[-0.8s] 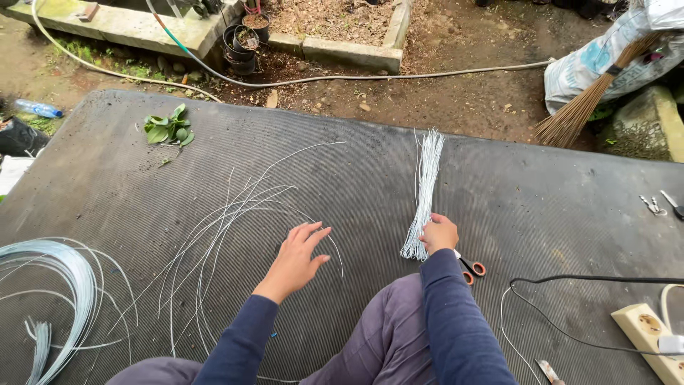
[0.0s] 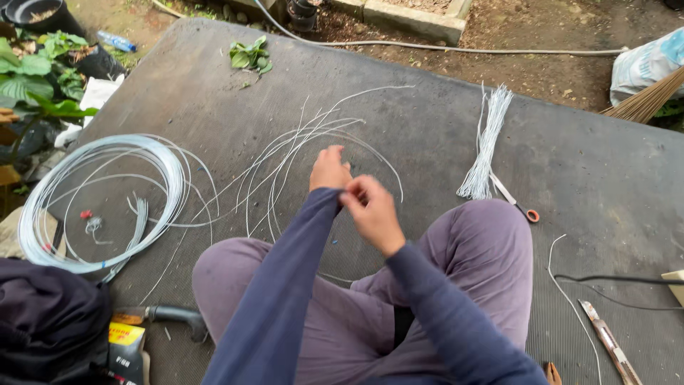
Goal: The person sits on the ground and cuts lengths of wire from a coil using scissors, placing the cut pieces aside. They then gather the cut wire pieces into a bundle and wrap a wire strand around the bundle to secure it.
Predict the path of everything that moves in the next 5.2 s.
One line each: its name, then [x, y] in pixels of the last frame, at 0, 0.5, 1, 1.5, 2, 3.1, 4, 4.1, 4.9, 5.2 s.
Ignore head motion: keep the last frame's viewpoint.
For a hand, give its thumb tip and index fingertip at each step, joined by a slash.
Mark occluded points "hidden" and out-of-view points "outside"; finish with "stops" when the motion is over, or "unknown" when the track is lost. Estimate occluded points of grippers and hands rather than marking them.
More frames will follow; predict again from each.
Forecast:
single thin silver wire strand: [310, 135] [317, 136] [317, 131] [463, 24] [477, 8] [371, 115] [332, 116] [336, 116] [337, 117] [365, 101]
left hand: [350, 165]/[345, 147] [309, 183]/[302, 173] [309, 185]/[287, 160] [298, 176]/[260, 148] [309, 157]/[260, 134] [291, 144]/[257, 128] [329, 159]/[329, 151] [332, 161]/[332, 153] [342, 169]/[343, 167] [342, 168]/[343, 166]
right hand: [342, 195]/[347, 189] [389, 190]/[401, 176] [401, 174]/[391, 174] [488, 177]/[481, 170] [486, 180]/[479, 184] [488, 219]/[481, 227] [374, 211]/[367, 203] [373, 213]/[365, 204] [368, 220]/[361, 212] [375, 214]/[368, 213]

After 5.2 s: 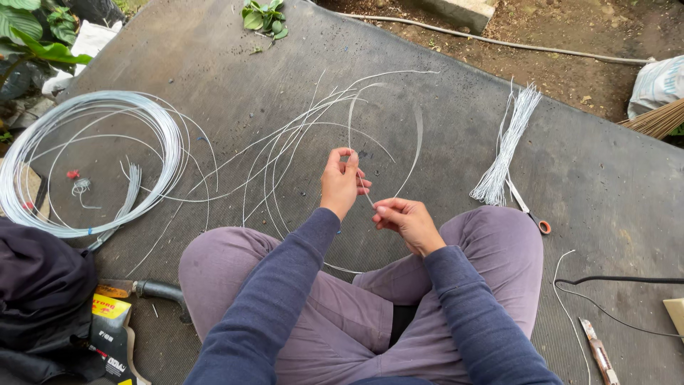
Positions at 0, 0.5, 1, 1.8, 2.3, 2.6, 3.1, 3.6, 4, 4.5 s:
single thin silver wire strand: [385, 84] [453, 54] [466, 28] [476, 5] [444, 42] [406, 42] [454, 79] [460, 107] [422, 91] [416, 85]
left hand: [354, 155]/[354, 153] [393, 215]/[392, 180] [396, 215]/[403, 181] [403, 222]/[404, 182] [387, 190]/[385, 180] [383, 182]/[388, 184] [381, 179]/[380, 186] [389, 191]/[380, 199] [392, 192]/[379, 193] [385, 199]/[385, 205]
right hand: [382, 207]/[376, 205] [422, 180]/[418, 175] [422, 182]/[418, 177] [421, 184]/[417, 179] [408, 184]/[403, 178] [393, 191]/[386, 188] [395, 189]/[385, 189] [390, 194]/[384, 200] [396, 189]/[389, 199] [398, 186]/[392, 199]

